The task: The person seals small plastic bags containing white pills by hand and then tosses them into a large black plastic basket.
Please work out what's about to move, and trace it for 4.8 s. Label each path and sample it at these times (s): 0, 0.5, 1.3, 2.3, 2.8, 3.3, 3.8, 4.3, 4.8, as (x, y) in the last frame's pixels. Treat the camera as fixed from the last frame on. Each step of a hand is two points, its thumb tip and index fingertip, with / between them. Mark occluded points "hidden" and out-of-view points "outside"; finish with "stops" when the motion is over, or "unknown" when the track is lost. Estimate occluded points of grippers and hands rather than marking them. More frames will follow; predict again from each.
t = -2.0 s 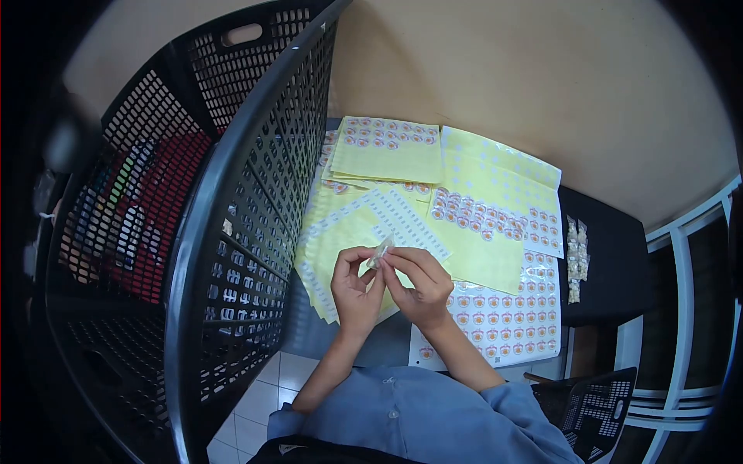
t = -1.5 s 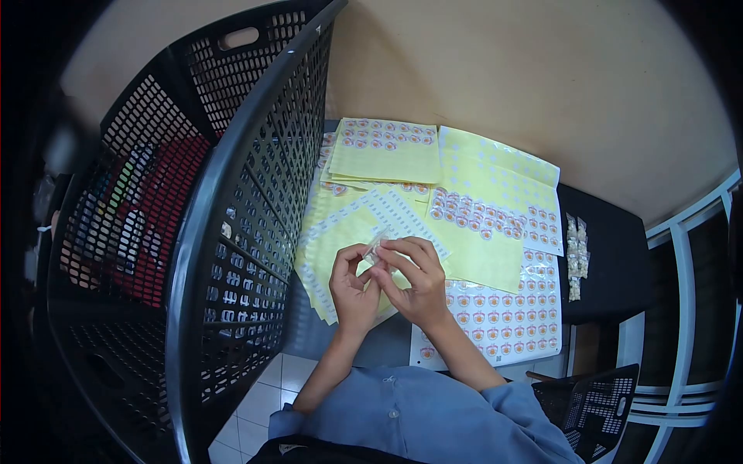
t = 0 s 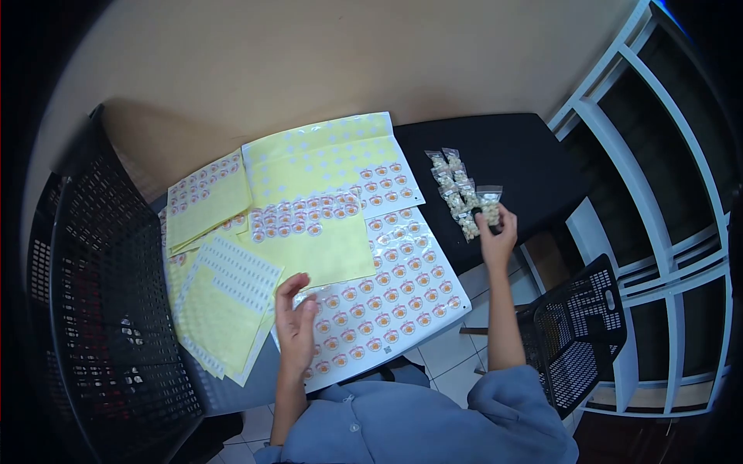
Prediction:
small clear bag of white pills: (490, 206) (482, 217) hidden hidden hidden hidden (474, 223) stops
small clear bag of white pills: hidden hidden (110, 359) (129, 336) (73, 347) hidden (228, 335) (229, 314) (201, 323)
left hand: (309, 303)/(298, 276) (257, 314)/(246, 298) (225, 448)/(215, 432) (148, 438)/(148, 431) unknown

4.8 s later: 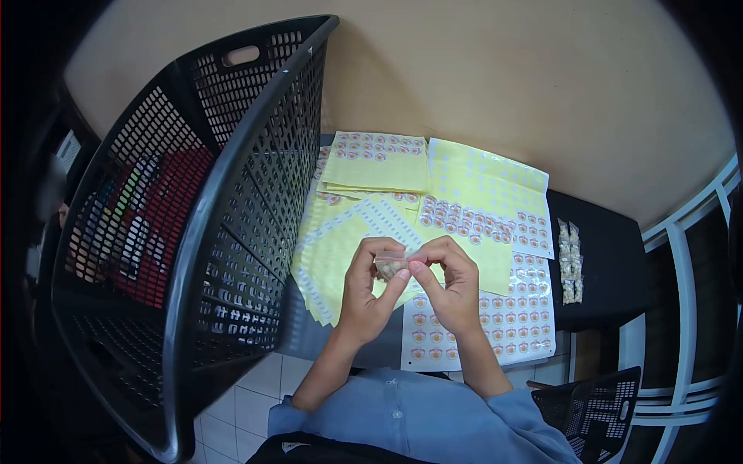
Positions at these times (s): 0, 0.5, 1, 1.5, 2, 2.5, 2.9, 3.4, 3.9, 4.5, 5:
small clear bag of white pills: (390, 267) (382, 269) (376, 270) (376, 305) (361, 293) (361, 286) (362, 286) (362, 287) (366, 263) (381, 262) (395, 269)
left hand: (404, 267)/(402, 255) (386, 265)/(383, 261) (375, 262)/(374, 259) (359, 297)/(357, 294) (337, 289)/(343, 292) (333, 280)/(340, 281) (335, 281)/(340, 282) (335, 280)/(342, 280) (348, 267)/(352, 266) (367, 265)/(371, 264) (390, 269)/(374, 250)
right hand: (411, 266)/(413, 259) (393, 264)/(396, 257) (385, 262)/(388, 259) (382, 295)/(383, 292) (367, 280)/(366, 277) (362, 247)/(370, 229) (361, 245)/(368, 233) (366, 234)/(372, 229) (365, 272)/(366, 265) (381, 272)/(382, 262) (404, 280)/(407, 258)

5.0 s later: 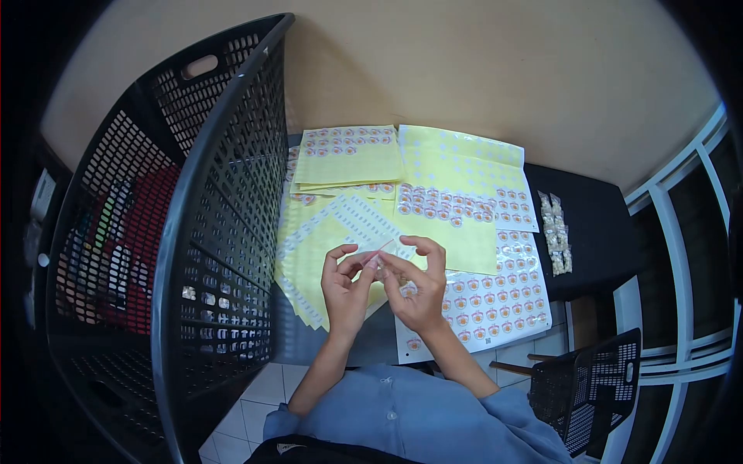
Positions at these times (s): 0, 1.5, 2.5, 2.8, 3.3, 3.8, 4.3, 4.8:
small clear bag of white pills: (378, 262) (564, 211) stops
small clear bag of white pills: (211, 304) (211, 304) (211, 304) (211, 304) (211, 304) (215, 309) (123, 244) (340, 83)
left hand: (373, 264)/(354, 246) (325, 334)/(315, 323) (288, 378)/(281, 373) (213, 394)/(197, 385) (175, 397)/(168, 395) (208, 392)/(201, 384) (220, 397)/(217, 385) (308, 400)/(313, 382)
right hand: (388, 273)/(388, 250) (566, 213)/(569, 213) outside unknown

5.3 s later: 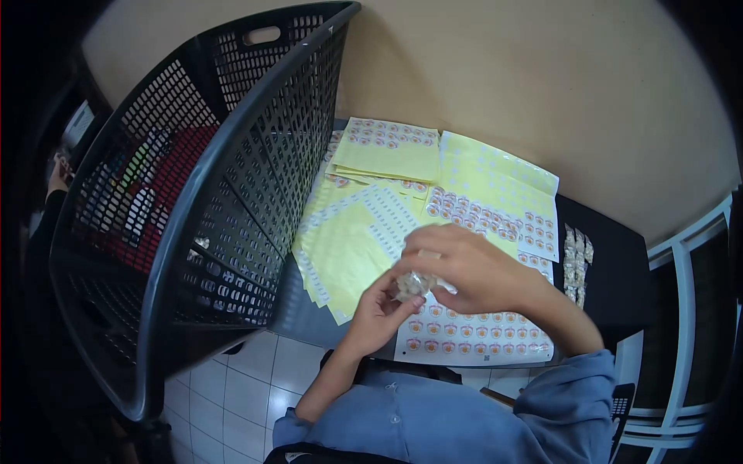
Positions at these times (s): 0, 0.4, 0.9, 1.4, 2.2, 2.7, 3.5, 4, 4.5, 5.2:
small clear bag of white pills: (414, 284) (401, 261) (389, 250) (386, 237) (380, 239) (381, 241) (379, 244) (376, 243) (374, 246) (365, 258)
left hand: (420, 302)/(417, 275) (411, 277)/(396, 251) (383, 243)/(383, 236) (392, 253)/(375, 220) (381, 254)/(368, 219) (379, 255)/(367, 224) (379, 258)/(367, 223) (379, 260)/(369, 232) (361, 241)/(361, 239) (363, 245)/(348, 218)
right hand: (435, 291)/(408, 269) (417, 259)/(417, 248) (399, 242)/(402, 238) (398, 221)/(398, 220) (397, 218)/(397, 220) (396, 222)/(396, 223) (398, 227)/(399, 229) (391, 222)/(392, 227) (388, 221)/(390, 223) (373, 246)/(387, 222)

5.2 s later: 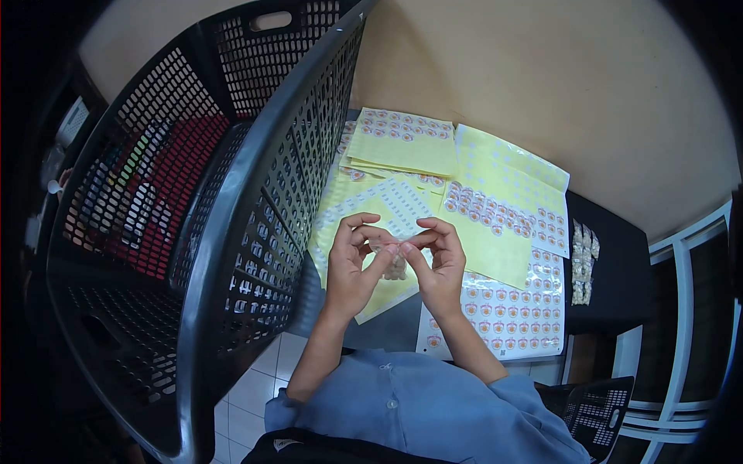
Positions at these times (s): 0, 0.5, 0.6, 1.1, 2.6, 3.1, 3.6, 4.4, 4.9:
small clear bag of white pills: (394, 260) (395, 261) (395, 259) (397, 254) (354, 257) (357, 261) (377, 242) (409, 240) (471, 271)
left hand: (394, 247)/(377, 219) (395, 252)/(370, 212) (394, 251)/(368, 212) (388, 244)/(360, 212) (346, 255)/(356, 248) (353, 260)/(360, 252) (387, 255)/(379, 237) (416, 258)/(410, 235) (464, 282)/(465, 264)
right hand: (403, 247)/(418, 223) (402, 250)/(420, 227) (402, 250)/(420, 226) (407, 247)/(428, 225) (385, 231)/(393, 219) (390, 220)/(393, 216) (387, 247)/(393, 240) (409, 264)/(413, 241) (473, 273)/(486, 252)

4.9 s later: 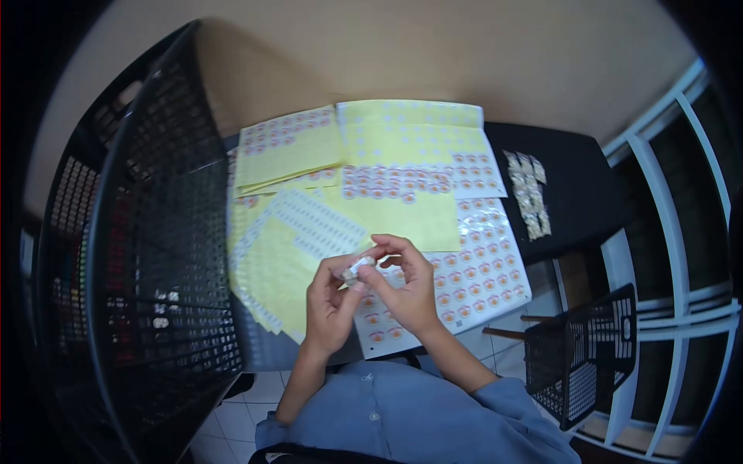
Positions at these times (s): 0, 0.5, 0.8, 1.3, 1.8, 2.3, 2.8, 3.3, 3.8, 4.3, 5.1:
small clear bag of white pills: (359, 270) (461, 261) (561, 194) (549, 186) stops
small clear bag of white pills: (165, 301) (165, 301) (165, 301) (165, 301) (165, 301) (165, 301) (165, 301) (165, 301) (166, 301) hidden (332, 308)
left hand: (361, 281)/(357, 262) (452, 267)/(452, 250) (459, 258)/(450, 228) (370, 277)/(364, 258) (345, 295)/(335, 278) (294, 398)/(283, 368) (209, 440)/(198, 424) (192, 417)/(189, 403) (205, 415)/(201, 400) (237, 416)/(232, 396) (344, 317)/(332, 303)
right hand: (367, 268)/(375, 240) (460, 277)/(464, 257) (555, 203)/(558, 196) (549, 187)/(552, 184) (553, 183)/(557, 180) (507, 81)/(512, 62) unknown

